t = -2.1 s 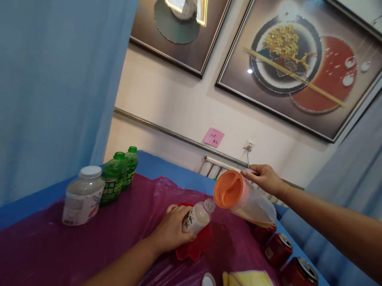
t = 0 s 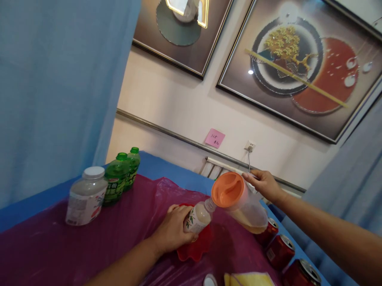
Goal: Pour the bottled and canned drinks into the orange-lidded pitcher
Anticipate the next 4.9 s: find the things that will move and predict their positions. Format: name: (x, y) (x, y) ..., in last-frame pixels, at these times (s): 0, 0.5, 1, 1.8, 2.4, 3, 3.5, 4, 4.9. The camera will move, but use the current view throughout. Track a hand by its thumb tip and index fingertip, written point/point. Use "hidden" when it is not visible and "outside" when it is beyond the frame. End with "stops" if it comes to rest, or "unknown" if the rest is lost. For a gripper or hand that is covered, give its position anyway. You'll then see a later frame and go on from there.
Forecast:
clear pitcher with orange lid: (241, 203) (239, 209) (237, 214) (244, 206) stops
clear bottle with white label and black lettering: (199, 217) (194, 211) (193, 208) (195, 209) (199, 218) (200, 224) stops
white bottle cap: (210, 281) (210, 281) (210, 281) (205, 281) (222, 210) (221, 216) (227, 216) stops
left hand: (196, 240)/(197, 217) (194, 223)/(193, 204) (195, 219)/(192, 202) (196, 221)/(194, 201) (194, 232)/(203, 209) (191, 239)/(203, 213) (196, 235)/(203, 212) (196, 234)/(203, 211) (198, 232)/(203, 210)

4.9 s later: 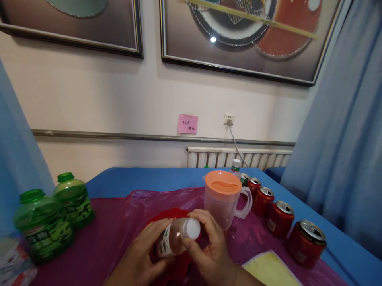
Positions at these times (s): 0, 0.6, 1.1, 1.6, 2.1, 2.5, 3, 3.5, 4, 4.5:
clear bottle with white label and black lettering: (173, 238) (173, 236) (173, 235) (176, 240) (176, 238) (175, 238) (176, 238) (176, 241) (175, 238) (192, 239)
white bottle cap: (192, 229) (192, 224) (193, 224) (195, 232) (193, 229) (192, 228) (193, 229) (193, 231) (192, 228) (210, 207)
left hand: (173, 254)/(175, 223) (169, 253)/(172, 220) (170, 253)/(174, 221) (172, 257)/(177, 224) (171, 256)/(175, 223) (171, 256)/(176, 224) (170, 257)/(176, 224) (169, 258)/(176, 226) (172, 256)/(176, 224) (167, 259)/(167, 212)
right hand: (187, 240)/(190, 218) (195, 237)/(191, 214) (193, 236)/(192, 213) (185, 252)/(197, 224) (188, 251)/(197, 215) (188, 250)/(197, 217) (192, 246)/(198, 218) (190, 247)/(196, 220) (189, 246)/(197, 214) (192, 247)/(202, 213)

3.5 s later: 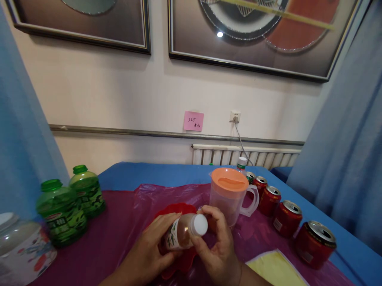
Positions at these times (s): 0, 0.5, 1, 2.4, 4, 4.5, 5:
clear bottle with white label and black lettering: (182, 233) (181, 230) (200, 234) (246, 190) (249, 189) stops
white bottle cap: (200, 224) (198, 221) (217, 202) (249, 172) (253, 172) stops
clear bottle with pink fruit label: (25, 251) (25, 251) (25, 251) (25, 251) (113, 210) (176, 213) (183, 213)
white bottle cap: (7, 219) (7, 219) hidden hidden (143, 235) (208, 224) (212, 218)
left hand: (176, 248)/(183, 218) (179, 247)/(183, 216) (174, 249)/(173, 205) (171, 227)/(174, 216) (169, 236)/(170, 239) (164, 222)/(162, 205) (166, 220)/(168, 203)
right hand: (197, 239)/(203, 213) (196, 238)/(203, 208) (200, 239)/(209, 207) (247, 180)/(251, 170) (139, 240)/(145, 218) (197, 229)/(203, 215) (203, 219)/(203, 214)

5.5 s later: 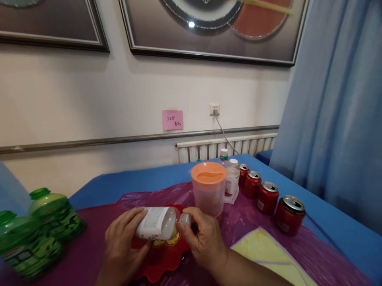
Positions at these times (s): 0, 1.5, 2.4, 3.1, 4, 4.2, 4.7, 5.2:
clear pitcher with orange lid: (209, 191) (209, 191) (209, 191) (209, 191) (208, 200) (209, 196) (202, 181) (198, 181)
clear bottle with pink fruit label: (158, 223) (156, 222) (159, 224) (153, 215) (158, 219) (160, 222) stops
white bottle cap: (186, 221) (180, 217) (184, 222) (201, 285) (203, 282) stops
left hand: (148, 233)/(146, 214) (150, 234)/(146, 213) (147, 235)/(147, 212) (154, 229)/(144, 214) (157, 236)/(152, 216) (158, 240)/(155, 219) (159, 243)/(156, 220) (160, 246)/(157, 222)
right hand: (181, 224)/(181, 216) (180, 231)/(179, 207) (182, 232)/(181, 214) outside/(204, 282) (223, 174)/(230, 186) (216, 161)/(227, 173) (187, 145)/(212, 147) (179, 149)/(202, 151)

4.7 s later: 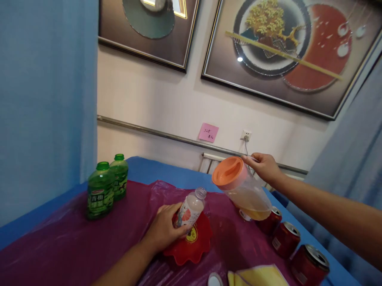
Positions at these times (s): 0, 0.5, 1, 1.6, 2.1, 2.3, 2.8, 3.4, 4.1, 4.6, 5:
right hand: (241, 157)/(259, 166) (233, 158)/(248, 166) (230, 158)/(248, 163) stops

